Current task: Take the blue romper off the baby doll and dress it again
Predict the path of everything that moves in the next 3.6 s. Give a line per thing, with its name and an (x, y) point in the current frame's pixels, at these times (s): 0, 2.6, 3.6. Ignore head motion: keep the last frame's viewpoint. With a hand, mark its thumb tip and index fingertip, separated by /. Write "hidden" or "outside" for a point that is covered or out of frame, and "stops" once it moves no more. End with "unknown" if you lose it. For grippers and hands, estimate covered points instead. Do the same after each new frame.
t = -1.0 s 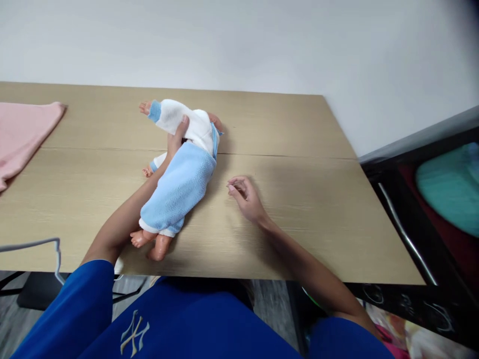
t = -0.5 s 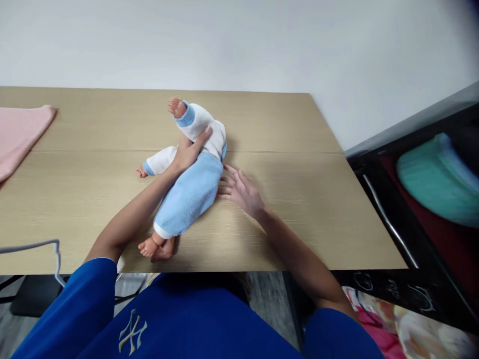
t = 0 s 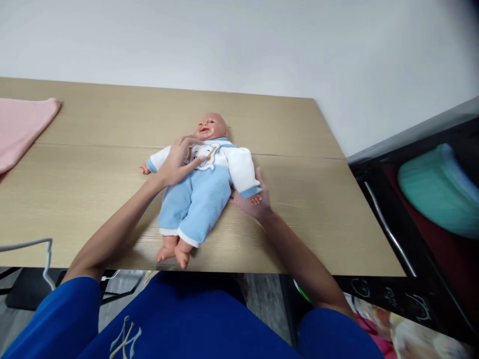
baby doll: (202, 177) (176, 319) (173, 342)
light blue romper: (196, 196) (210, 299) (209, 328)
left hand: (205, 159)/(202, 147) (159, 279)/(168, 272) outside/(173, 322)
right hand: (253, 164)/(229, 169) outside/(181, 341) outside/(225, 357)

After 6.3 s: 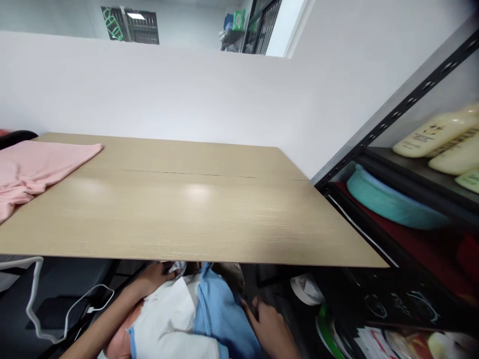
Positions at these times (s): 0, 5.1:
baby doll: (176, 319) (205, 199)
left hand: (180, 273)/(177, 270) (196, 147)/(204, 154)
right hand: (244, 301)/(251, 311) (225, 196)/(229, 188)

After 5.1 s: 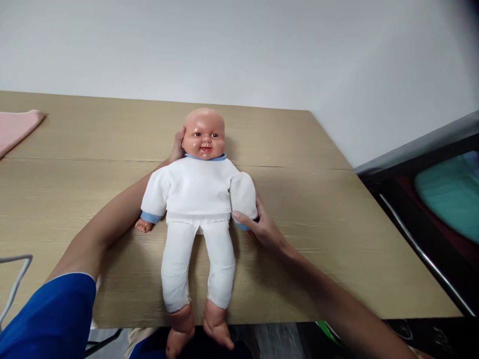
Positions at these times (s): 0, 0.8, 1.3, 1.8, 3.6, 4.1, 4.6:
baby doll: (200, 211) (199, 205) (199, 204) stops
light blue romper: hidden hidden hidden hidden (229, 330) (224, 299) (229, 311)
right hand: (232, 210)/(237, 190) (232, 214)/(240, 200) (232, 216)/(239, 202) (232, 216)/(239, 204) (229, 324)/(227, 307) (230, 321)/(219, 307) (253, 300)/(249, 283)

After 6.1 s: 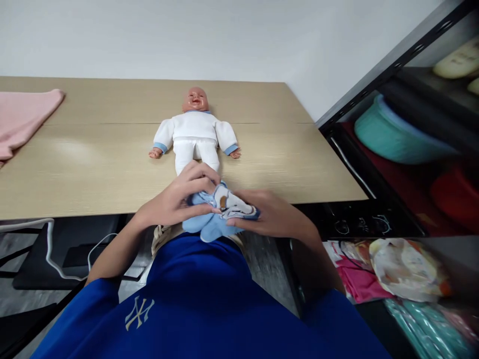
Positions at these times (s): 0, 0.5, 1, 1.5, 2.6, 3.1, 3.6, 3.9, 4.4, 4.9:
light blue romper: (214, 212) (220, 204) (213, 206) (210, 211) (207, 199) (209, 182) (202, 189) (204, 190) (206, 177) (208, 174)
left hand: (221, 211)/(215, 203) (203, 207)/(195, 202) (195, 211)/(189, 209) (194, 206)/(199, 206) (193, 194)/(190, 188) (196, 173)/(192, 169) (186, 185)/(181, 182) (186, 186)/(183, 174) (185, 176)/(184, 174) (181, 164)/(178, 161)
right hand: (227, 222)/(231, 214) (238, 182)/(227, 175) (220, 194)/(210, 188) (215, 219)/(197, 197) (206, 192)/(207, 187) (207, 172)/(208, 169) (195, 183)/(195, 175) (201, 186)/(197, 174) (201, 174)/(197, 168) (214, 167)/(207, 152)

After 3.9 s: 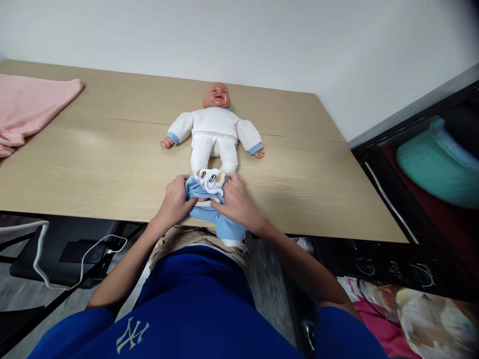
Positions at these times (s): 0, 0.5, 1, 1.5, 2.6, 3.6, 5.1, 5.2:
light blue romper: (213, 203) (218, 190) (221, 189) (224, 191) (233, 192) (234, 190) (231, 193) (231, 193)
left hand: (195, 196)/(192, 183) (195, 186)/(194, 183) (194, 174)/(190, 169) (225, 182)/(221, 170) unknown
right hand: (211, 198)/(208, 185) (213, 186)/(209, 179) (230, 183)/(223, 163) (236, 189)/(237, 186) (245, 212)/(229, 195) (246, 195)/(246, 184) unknown

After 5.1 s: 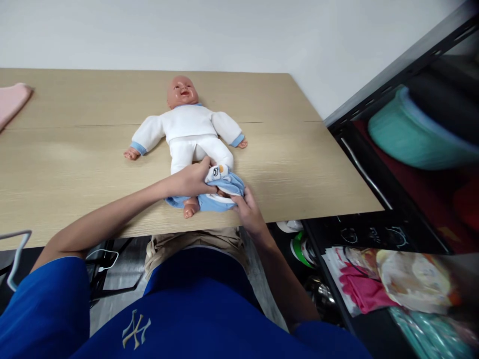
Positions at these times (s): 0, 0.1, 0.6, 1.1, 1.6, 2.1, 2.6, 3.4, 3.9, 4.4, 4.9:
baby doll: (191, 136) (191, 135) (191, 135) (191, 140) (192, 142) (192, 142) (193, 138) (193, 145) stops
light blue romper: (216, 192) (215, 192) (215, 188) (209, 186) (205, 184) (198, 170) (196, 155) (195, 163) (197, 162) (197, 158) (194, 160)
left hand: (218, 192)/(216, 172) (215, 189)/(215, 172) (218, 190)/(217, 174) (225, 193)/(208, 182) (184, 189)/(180, 184) (172, 155)/(166, 153) (174, 131)/(169, 137) (171, 137)/(166, 141) (172, 141)/(168, 145) (172, 131)/(171, 135) (170, 134)/(167, 135)

